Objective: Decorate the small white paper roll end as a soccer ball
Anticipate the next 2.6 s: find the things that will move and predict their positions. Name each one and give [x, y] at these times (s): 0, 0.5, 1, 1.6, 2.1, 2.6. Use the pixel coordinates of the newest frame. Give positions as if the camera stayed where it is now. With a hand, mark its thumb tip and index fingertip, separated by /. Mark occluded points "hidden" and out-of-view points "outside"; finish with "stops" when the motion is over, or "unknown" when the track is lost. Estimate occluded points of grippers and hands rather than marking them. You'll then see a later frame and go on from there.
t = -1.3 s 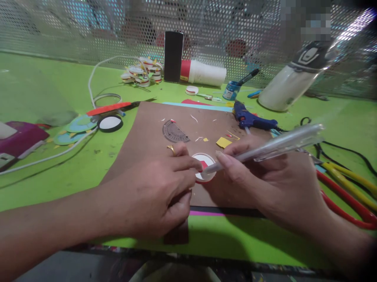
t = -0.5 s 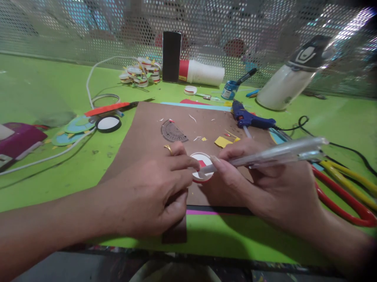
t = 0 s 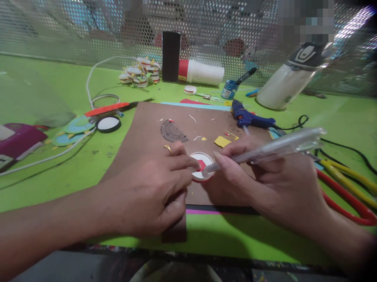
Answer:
clear grey pen: [263, 151] [274, 147] [261, 152] [265, 152] [263, 150] [270, 146]
right hand: [217, 158]/[221, 177] [219, 154]/[222, 168] [216, 157]/[217, 171] [218, 157]/[221, 174] [218, 155]/[219, 172] [226, 149]/[229, 164]

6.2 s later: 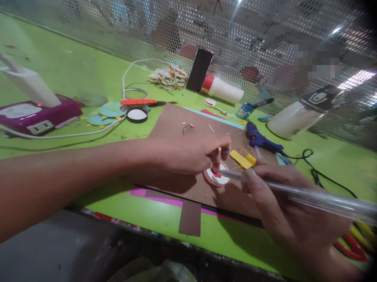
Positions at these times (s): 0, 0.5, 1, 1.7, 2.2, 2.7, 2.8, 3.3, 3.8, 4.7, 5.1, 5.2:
clear grey pen: [297, 193] [312, 193] [323, 193] [284, 185] [278, 184] [278, 185] [281, 186] [278, 185] [278, 185] [280, 184] [286, 186] [286, 186]
left hand: [205, 162]/[219, 166] [207, 160]/[226, 161] [207, 164]/[223, 165] [207, 161]/[217, 165] [205, 162]/[217, 165] [203, 162]/[218, 166] [202, 162]/[218, 166] [202, 161]/[216, 165] stops
right hand: [244, 177]/[243, 183] [257, 175]/[258, 177] [254, 173]/[256, 176] [239, 174]/[240, 179] [234, 175]/[235, 177] [235, 175]/[235, 178] [237, 174]/[238, 177] [237, 175]/[237, 179] [236, 175]/[236, 179] [236, 175]/[236, 178] [240, 174]/[240, 183] [241, 175]/[240, 184]

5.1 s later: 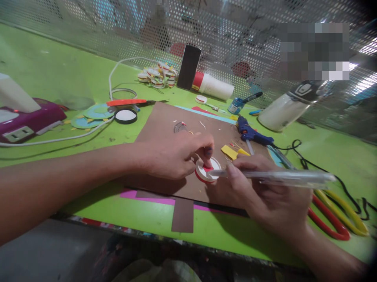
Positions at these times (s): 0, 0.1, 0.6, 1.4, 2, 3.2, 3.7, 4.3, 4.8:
clear grey pen: [271, 176] [271, 176] [294, 176] [269, 150] [262, 150] [254, 152] [253, 149] [251, 149] [258, 153]
white paper roll end with red rim: [208, 170] [208, 170] [208, 169] [210, 168] [209, 167] [215, 153] [230, 156] [218, 145] [215, 152]
red paper hexagon template: [208, 168] [208, 168] [208, 168] [210, 166] [210, 166] [211, 156] [213, 172] stops
left hand: [190, 162]/[205, 161] [190, 161]/[205, 161] [188, 163]/[204, 162] [195, 153]/[205, 148] [209, 180]/[211, 153] [207, 158]/[224, 146] [209, 169]/[231, 161] [209, 157]/[225, 135] [207, 164]/[216, 138]
right hand: [228, 169]/[228, 177] [229, 169]/[229, 178] [237, 165]/[238, 171] [243, 141]/[238, 140] [242, 141]/[233, 137] [233, 155]/[230, 139] [237, 150]/[230, 137] [237, 149]/[229, 139] [240, 145]/[230, 139]

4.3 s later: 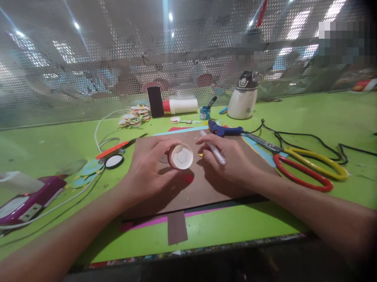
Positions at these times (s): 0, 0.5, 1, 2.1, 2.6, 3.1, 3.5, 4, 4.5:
clear grey pen: [213, 147] [215, 149] [206, 151] [200, 162] stops
white paper roll end with red rim: [181, 157] [186, 162] [185, 165] hidden hidden [173, 157] [173, 157] [175, 158] [178, 163]
red paper hexagon template: [188, 179] [188, 179] [188, 179] [187, 180] [184, 183] [189, 217] [194, 228] [191, 217] hidden
left hand: [183, 168]/[184, 147] [185, 174]/[184, 150] [186, 176]/[184, 154] unknown
right hand: [204, 152]/[196, 146] [201, 149]/[195, 147] [214, 163]/[196, 151] [186, 182]/[196, 180] [187, 180]/[195, 185] [202, 209]/[205, 222] [208, 240]/[213, 243] [208, 222]/[207, 233] [208, 167]/[209, 172]

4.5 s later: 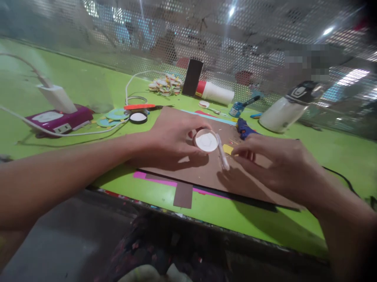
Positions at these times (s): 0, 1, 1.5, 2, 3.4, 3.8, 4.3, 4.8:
clear grey pen: [223, 153] [264, 129] [301, 136] [264, 141] [242, 143] stops
white paper roll end with red rim: [206, 141] [203, 158] stops
left hand: [205, 158]/[213, 146] [199, 173]/[205, 151] [201, 172]/[209, 156] [206, 175]/[214, 140] [202, 173]/[215, 142] [204, 169]/[215, 140] stops
right hand: [234, 157]/[232, 162] [248, 132]/[249, 133] [266, 121]/[264, 135] [247, 125]/[240, 145] [226, 137]/[224, 153] [226, 138]/[225, 157] [223, 139]/[223, 156] [221, 140]/[222, 158]

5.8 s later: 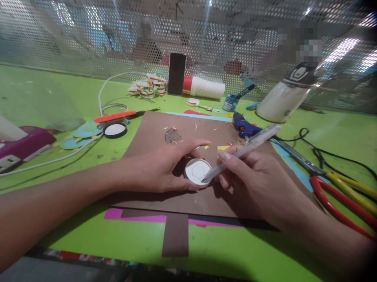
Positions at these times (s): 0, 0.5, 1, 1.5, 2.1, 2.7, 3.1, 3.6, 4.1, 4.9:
clear grey pen: [241, 153] [243, 152] [241, 154] [242, 153] [241, 155] [240, 155] [242, 155] [247, 147] [254, 142] [255, 142]
white paper roll end with red rim: [199, 172] [198, 172] [198, 172] [198, 172] [198, 172] [198, 172] [198, 172] [202, 170] [201, 170] [191, 170]
left hand: [199, 188]/[212, 144] [201, 188]/[212, 144] [199, 188]/[211, 145] [201, 188]/[212, 145] [200, 189]/[213, 145] [200, 188]/[211, 145] [200, 188]/[211, 145] [203, 198]/[210, 150] [209, 200]/[205, 158] [204, 198]/[206, 144]
right hand: [217, 150]/[225, 179] [215, 150]/[222, 173] [215, 150]/[222, 180] [215, 151]/[221, 174] [215, 151]/[223, 183] [215, 151]/[221, 181] [218, 150]/[224, 179] [225, 138]/[231, 163] [232, 134]/[235, 158] [231, 134]/[236, 158]

